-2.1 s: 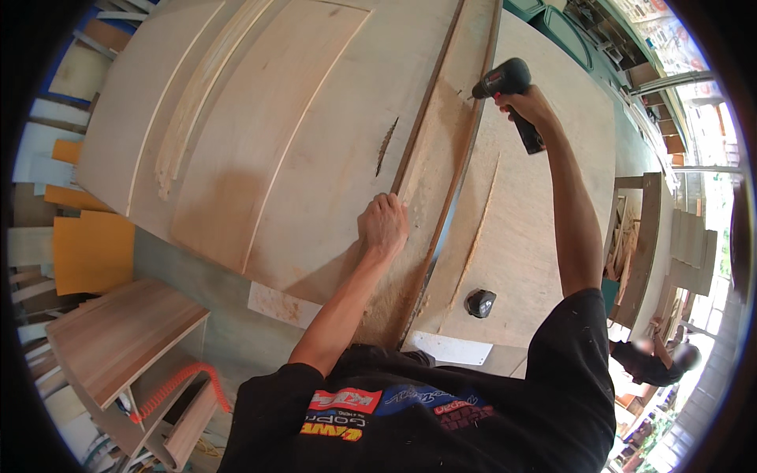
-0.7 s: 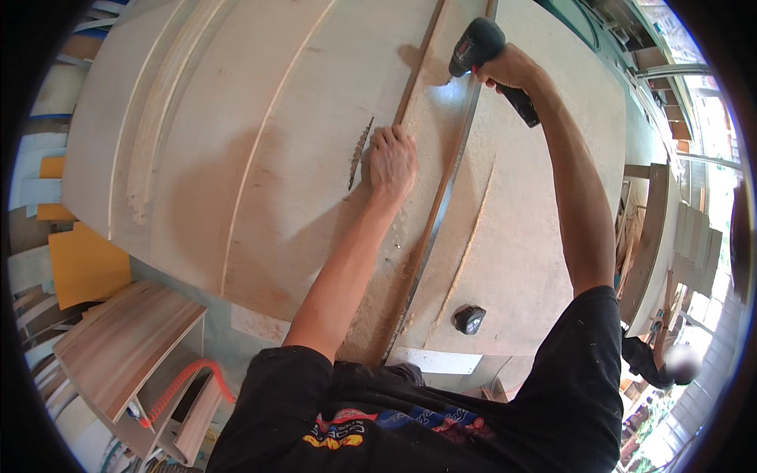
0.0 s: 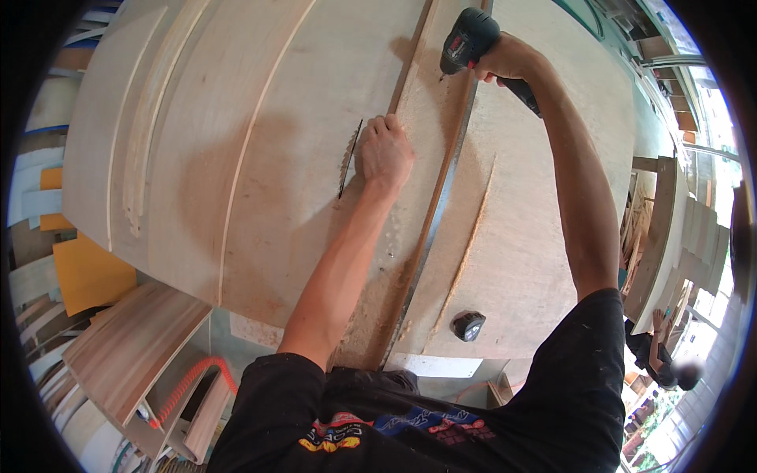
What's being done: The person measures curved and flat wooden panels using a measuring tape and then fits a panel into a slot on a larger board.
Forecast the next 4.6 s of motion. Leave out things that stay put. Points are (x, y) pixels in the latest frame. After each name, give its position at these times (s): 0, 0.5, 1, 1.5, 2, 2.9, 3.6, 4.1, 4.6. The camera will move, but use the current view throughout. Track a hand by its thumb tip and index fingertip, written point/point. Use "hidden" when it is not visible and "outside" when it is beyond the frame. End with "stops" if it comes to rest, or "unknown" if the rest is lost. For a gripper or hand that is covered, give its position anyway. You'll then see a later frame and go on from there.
black cordless drill: (479, 47) (472, 48) (470, 78) (535, 294) (523, 292) (522, 315) stops
long plywood panel: (206, 128) (206, 128) (206, 128) (206, 128) (206, 128) (206, 128) (220, 145) (225, 134) (221, 150)
left hand: (403, 129)/(391, 126) (402, 128)/(392, 126) (400, 127)/(388, 124) (396, 121)/(384, 114) (194, 259)/(194, 258) (173, 208)/(162, 201) (177, 194)/(167, 189) (175, 188)/(167, 184) (183, 202)/(170, 191)
right hand: (484, 74)/(483, 69) (484, 76)/(480, 66) (468, 100)/(479, 89) (532, 300)/(553, 285) (515, 308)/(540, 291) (229, 273)/(236, 264) (242, 247)/(239, 232) (228, 253)/(222, 234) (208, 287)/(207, 276)

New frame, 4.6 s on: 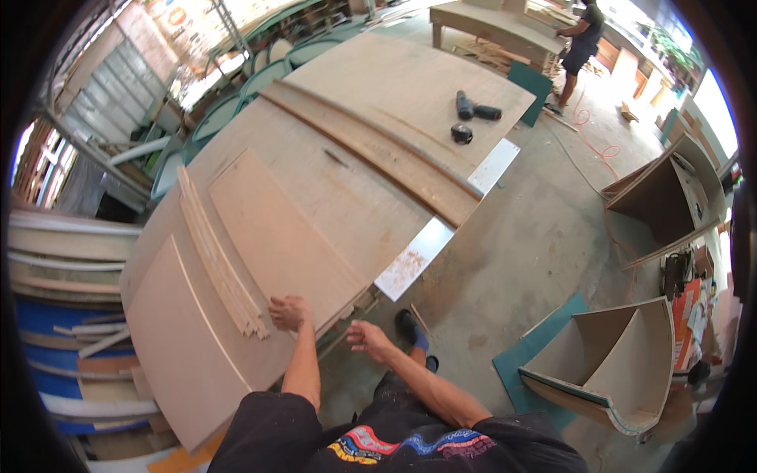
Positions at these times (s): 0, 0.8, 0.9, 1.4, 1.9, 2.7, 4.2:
long plywood panel: (282, 242) (410, 323) (436, 330) (544, 400) (474, 327) (440, 280) (373, 220)
left hand: (286, 298)/(271, 301) (315, 303)/(316, 300) (330, 286)/(333, 287) (499, 365)/(500, 367) (412, 302)/(402, 313) (383, 263)/(366, 279) (308, 195)/(295, 209)
right hand: (353, 321)/(348, 325) (515, 370)/(517, 361) (543, 385)/(547, 376) unknown

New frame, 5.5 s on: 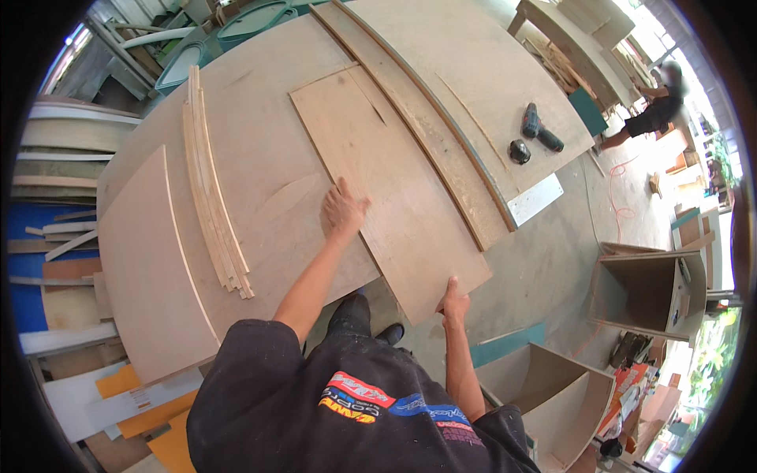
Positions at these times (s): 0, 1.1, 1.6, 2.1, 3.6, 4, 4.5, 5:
long plywood panel: (388, 189) (388, 184) (388, 184) (387, 184) (389, 187) (394, 184) (389, 180) (371, 159)
left hand: (365, 196)/(336, 178) (370, 192)/(345, 184) (370, 192)/(344, 184) (369, 192)/(344, 184) (370, 192)/(345, 184) (373, 190)/(347, 182) (369, 190)/(345, 182) (352, 162)/(331, 153)
right hand: (452, 278)/(452, 279) (337, 297)/(319, 295) (337, 296)/(319, 293) (339, 296)/(323, 291) (336, 285)/(323, 281) (384, 308)/(380, 308) (456, 290)/(447, 310) (434, 263)/(430, 282)

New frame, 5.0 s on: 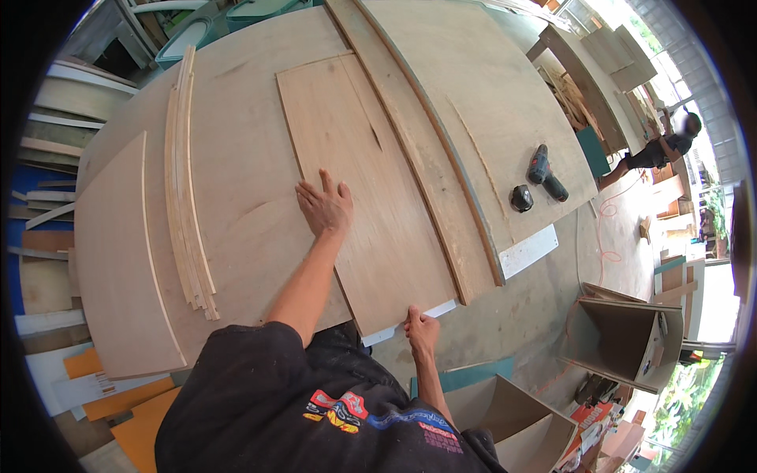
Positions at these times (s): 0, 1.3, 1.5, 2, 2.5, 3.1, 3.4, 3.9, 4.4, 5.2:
long plywood panel: (361, 184) (343, 119) (343, 118) (340, 118) (340, 106) (326, 88) (316, 78) (279, 76) (272, 75) (243, 150)
narrow plywood strip: hidden hidden hidden hidden hidden hidden (360, 74) (339, 42) (321, 42) (318, 167)
left hand: (339, 185)/(318, 170) (313, 116)/(296, 105) (333, 150)/(318, 131) (371, 237)/(367, 209) (361, 215)/(358, 188) (349, 177)/(346, 153) (343, 162)/(339, 139) (296, 172)/(293, 152) (292, 139)/(267, 133) (259, 244)/(232, 242)
right hand: (412, 305)/(405, 324) (378, 224)/(372, 244) (401, 222)/(403, 214) (429, 211)/(417, 190) (420, 193)/(408, 172) (407, 157)/(393, 139) (400, 142)/(388, 126) (367, 93)/(365, 86) (317, 108)/(334, 101) (317, 237)/(345, 217)

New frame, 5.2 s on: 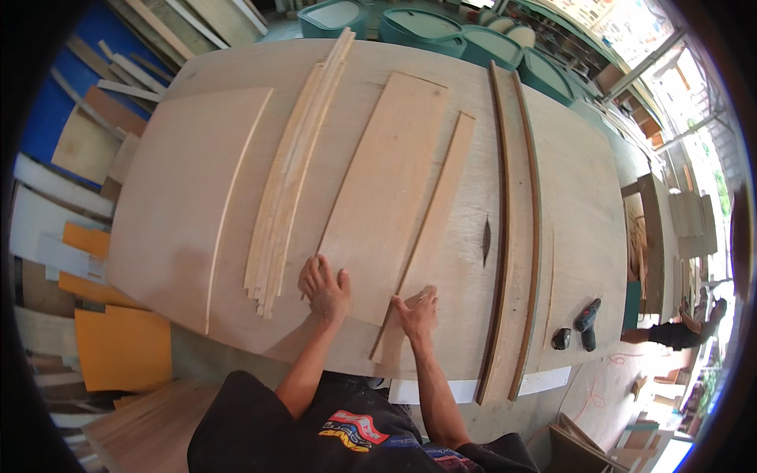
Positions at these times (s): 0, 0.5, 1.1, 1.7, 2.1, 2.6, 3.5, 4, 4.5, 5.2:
long plywood panel: (382, 192) (372, 202) (375, 194) (382, 187) (408, 272) (422, 410) (438, 399) (444, 375) (452, 348) (455, 310)
narrow plywood strip: (427, 234) (388, 214) (308, 182) (317, 179) stops
left hand: (343, 272)/(319, 256) (353, 290)/(351, 292) (283, 242)/(281, 244) (344, 241)/(310, 236) (358, 301)/(351, 305) (378, 347)/(382, 350) (439, 350)/(410, 341) (443, 325)/(414, 320) (449, 283)/(421, 276) (449, 224)/(423, 222)
right hand: (399, 296)/(428, 290) (365, 275)/(389, 261) (347, 303)/(367, 280) (357, 307)/(378, 295) (428, 377)/(428, 361) outside outside (423, 468)/(420, 464) (429, 447)/(429, 443) (439, 413)/(438, 412)

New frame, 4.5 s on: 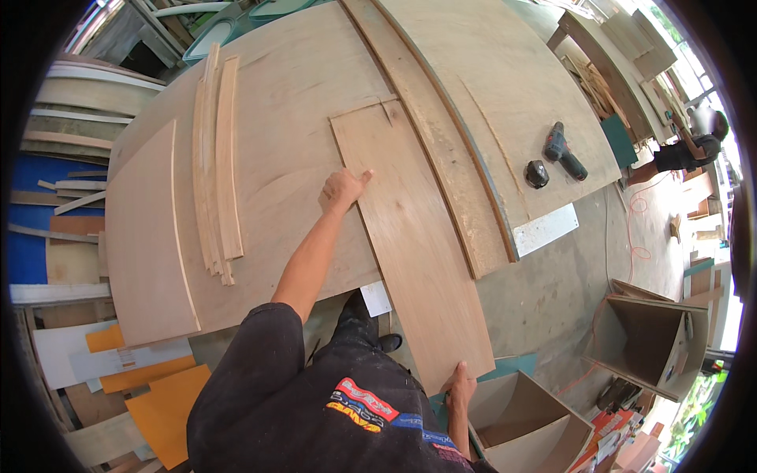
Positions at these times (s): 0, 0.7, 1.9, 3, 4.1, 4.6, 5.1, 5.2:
long plywood panel: (414, 236) (399, 198) (389, 175) (366, 119) (363, 109) (356, 95) (354, 86) (352, 85)
left hand: (374, 174)/(350, 184) (353, 128)/(332, 141) (370, 174)/(348, 185) (345, 108)/(326, 120) (392, 217)/(387, 191) (382, 193)/(377, 168) (384, 178)/(373, 154) (384, 177)/(372, 153)
right hand: (462, 364)/(463, 360) (447, 317)/(450, 318) (429, 293)/(430, 314) (399, 211)/(401, 234) (441, 195)/(429, 178) (429, 175)/(419, 157) (427, 160)/(417, 147) (425, 160)/(416, 147)

